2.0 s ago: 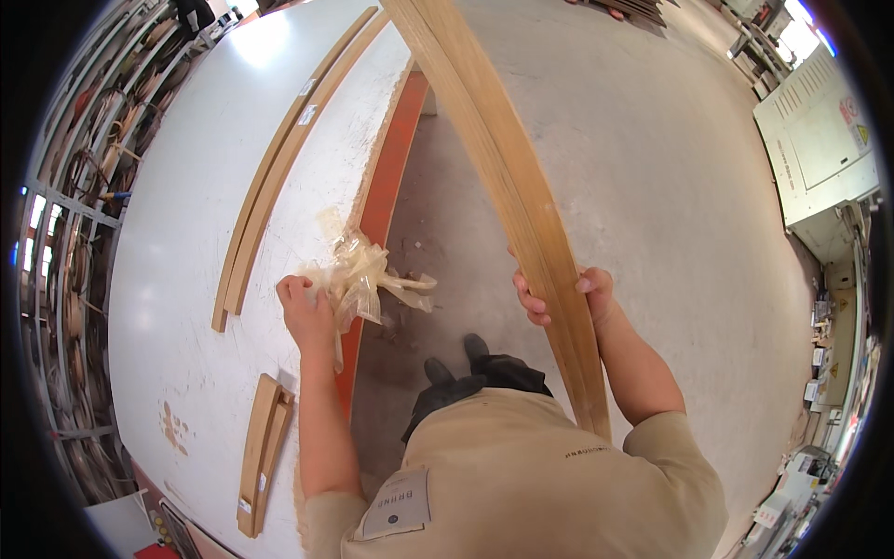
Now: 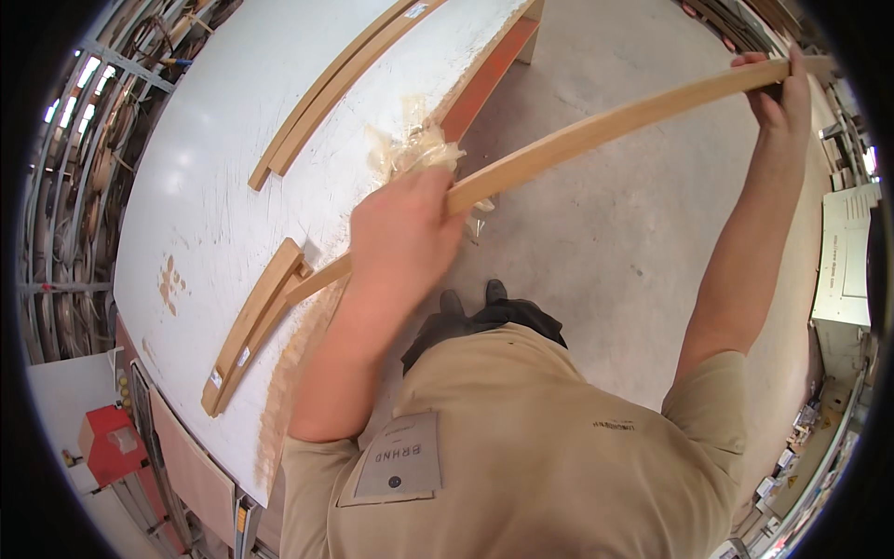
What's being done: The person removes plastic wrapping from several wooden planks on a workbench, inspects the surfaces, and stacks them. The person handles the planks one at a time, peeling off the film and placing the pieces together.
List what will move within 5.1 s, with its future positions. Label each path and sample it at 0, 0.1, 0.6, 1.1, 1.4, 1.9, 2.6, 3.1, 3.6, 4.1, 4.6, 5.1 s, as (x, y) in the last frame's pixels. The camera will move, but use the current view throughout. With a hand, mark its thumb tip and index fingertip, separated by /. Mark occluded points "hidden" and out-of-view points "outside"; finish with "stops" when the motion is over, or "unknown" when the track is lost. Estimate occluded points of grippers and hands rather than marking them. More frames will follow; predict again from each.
long narrow wooden plank: (615, 123) (660, 86) (604, 167) (600, 161) (595, 167) (579, 128) (687, 7) (790, 160) (782, 218) (784, 183) (724, 75) (276, 224)
long wide wooden plank: (615, 131) (660, 111) (612, 203) (612, 194) (608, 201) (593, 165) (692, 37) (779, 178) (770, 238) (771, 204) (748, 81) (287, 194)
strip of clear tape: hidden hidden (531, 226) (456, 216) (440, 221) (395, 218) (751, 273) (464, 228) (424, 218) (399, 210) (379, 153) hidden
left hand: (455, 222)/(435, 189) (430, 263)/(407, 233) (240, 258)/(235, 257) (302, 259)/(318, 279) (306, 257)/(308, 291) (452, 290)/(430, 304) outside (383, 136)/(379, 156) (427, 141)/(420, 133) (402, 151)/(372, 129) (334, 145)/(325, 132) (341, 218)/(338, 198)
right hand: (784, 49)/(759, 45) (786, 65)/(763, 45) (725, 172)/(720, 108) (737, 167)/(732, 108) (756, 177)/(758, 105) (743, 171)/(765, 77) (757, 65)/(807, 46) (835, 224)/(860, 225) (825, 285)/(856, 265) (845, 251)/(863, 214) (673, 171)/(695, 85) (456, 261)/(439, 221)

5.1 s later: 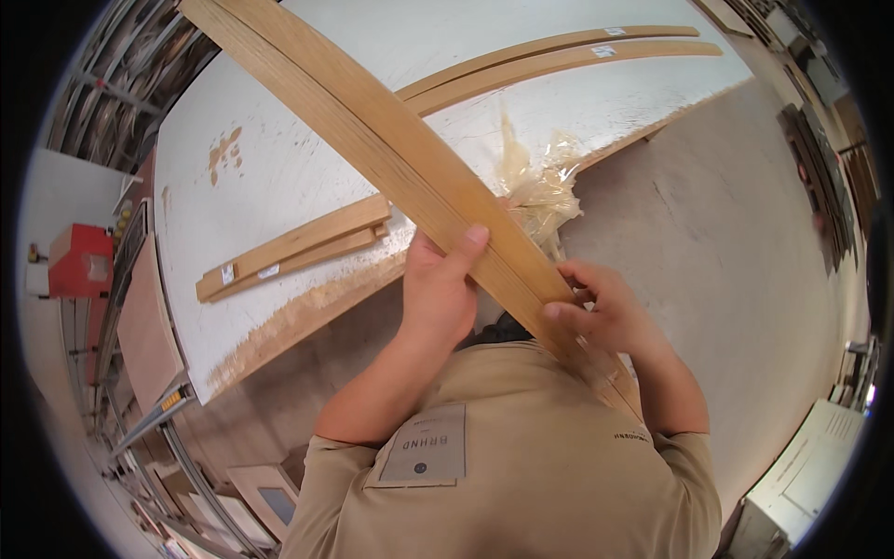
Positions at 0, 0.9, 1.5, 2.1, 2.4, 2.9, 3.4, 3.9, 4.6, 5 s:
long narrow wooden plank: (398, 182) (396, 195) (409, 155) (436, 153) (365, 155) (293, 50) outside (549, 3) (571, 33) (588, 32)
long wide wooden plank: (426, 161) (429, 166) (429, 154) (604, 133) (827, 256) (807, 325) (779, 335) (791, 286) (750, 219) (744, 233)
strip of clear tape: hidden hidden hidden (559, 162) (794, 273) hidden hidden hidden hidden hidden
left hand: (479, 225)/(476, 199) (464, 223)/(463, 202) (388, 138)/(429, 136) (369, 100)/(418, 120) (281, 90)/(325, 102) unknown
right hand: (545, 317)/(544, 269) (505, 289)/(517, 283) (462, 223)/(491, 224) (552, 197)/(577, 194) (815, 222)/(804, 221) (834, 278)/(814, 258) (793, 332)/(780, 317) (741, 365)/(721, 359) (705, 318)/(685, 320) (718, 298)/(694, 298)

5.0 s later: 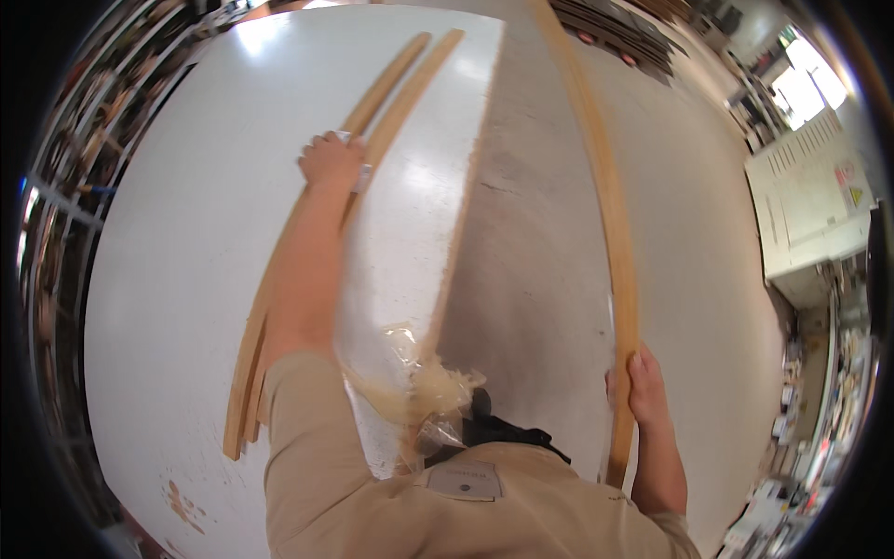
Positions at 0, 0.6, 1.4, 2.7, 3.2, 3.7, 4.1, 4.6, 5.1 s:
long narrow wooden plank: (328, 161) (333, 353) stops
long wide wooden plank: (620, 252) (520, 255) (610, 271) (702, 236) (734, 204) (502, 76) (332, 199) (343, 211) (334, 177)
strip of clear tape: hidden (585, 374) (643, 418) (411, 404) (421, 453) stops
left hand: (352, 137)/(325, 139) (599, 301)/(569, 334) (647, 478)/(634, 478) (407, 370)/(390, 367) (378, 414)/(354, 401) (492, 435)/(428, 401) (292, 422)/(267, 416) (282, 406)/(250, 377) (294, 344)/(253, 307)
right hand: (637, 347)/(614, 348) (626, 349)/(591, 344) (701, 278)/(676, 283) (714, 271)/(704, 246) (781, 228)/(760, 188) unknown

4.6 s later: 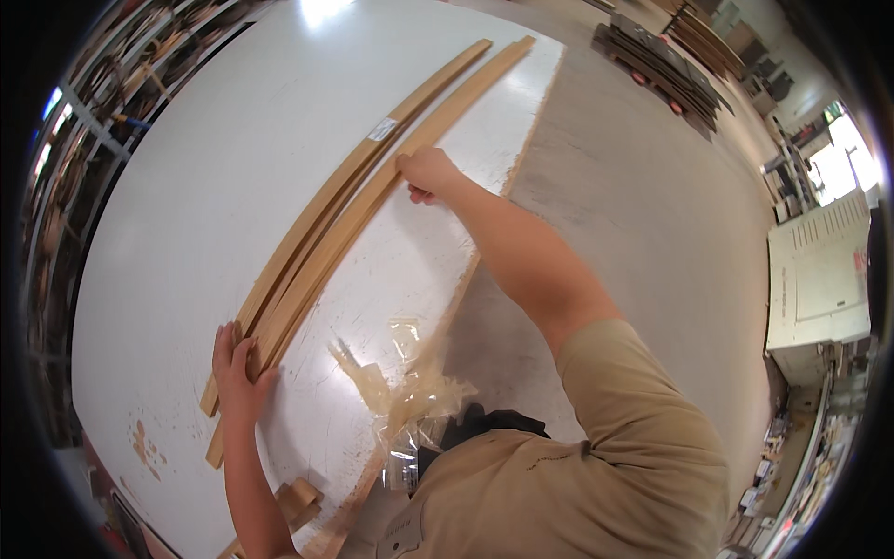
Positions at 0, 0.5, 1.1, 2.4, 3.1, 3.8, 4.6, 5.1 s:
long narrow wooden plank: (342, 175) (342, 175) (342, 175) (342, 175) (342, 175) (411, 187) (548, 172) (599, 119)
long wide wooden plank: (370, 198) (368, 163) (341, 196) (327, 223) (327, 223) (382, 259) (484, 249) (505, 225)
long wide wooden plank: (366, 217) (366, 217) (366, 217) (366, 217) (366, 217) (410, 228) (527, 217) (570, 168)
bundle of short wooden planks: (286, 514) (286, 514) (286, 514) (211, 401) (307, 215) (370, 215) (507, 190) (565, 127)
left hand: (271, 376)/(245, 341) (297, 318)/(264, 271) (304, 386)/(264, 366) outside (488, 292)/(471, 284) (496, 241)/(498, 242) (549, 175)/(524, 194) (608, 132)/(581, 138)
right hand: (397, 163)/(404, 182) (384, 159)/(380, 156) (364, 183)/(361, 170) (298, 352)/(228, 318) (387, 155)/(334, 145) (466, 164)/(416, 161) (598, 176)/(546, 162) (643, 150)/(592, 128)

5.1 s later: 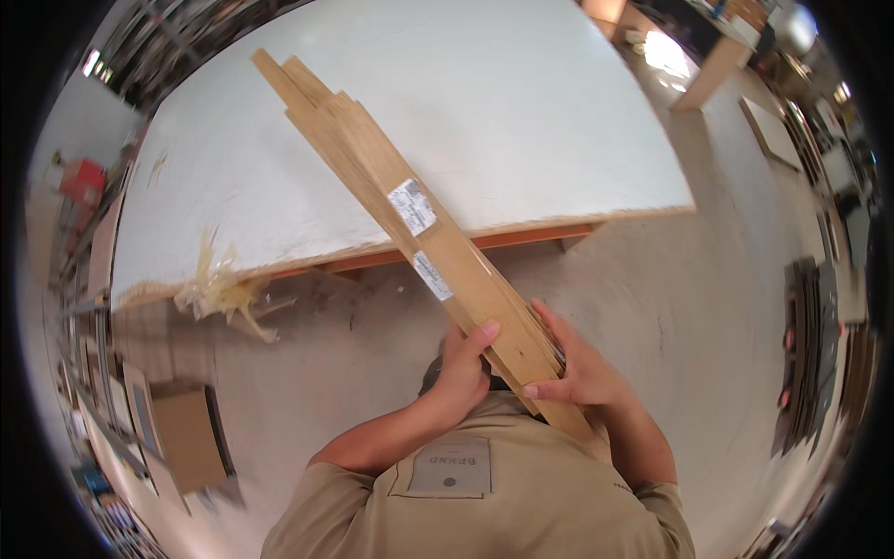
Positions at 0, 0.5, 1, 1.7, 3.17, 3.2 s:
long narrow wooden plank: (482, 293) (561, 280) (670, 240) (714, 209) (755, 161) (755, 158)
long wide wooden plank: (471, 300) (545, 283) (656, 242) (705, 208) (749, 158) (750, 155)
long wide wooden plank: (458, 307) (561, 277) (688, 218) hidden hidden hidden
bundle of short wooden planks: (447, 259) (675, 210) (769, 156) (787, 146) (792, 120) (792, 118)
left hand: (496, 322)/(495, 296) (666, 284)/(648, 269) (767, 193)/(747, 196) (779, 166)/(774, 173) (786, 121)/(785, 130) (786, 120)/(786, 130)
right hand: (526, 393)/(532, 304) (660, 345)/(662, 289) (777, 223)/(761, 210) (796, 182)/(784, 178) (793, 132)/(787, 132) (793, 131)/(787, 131)

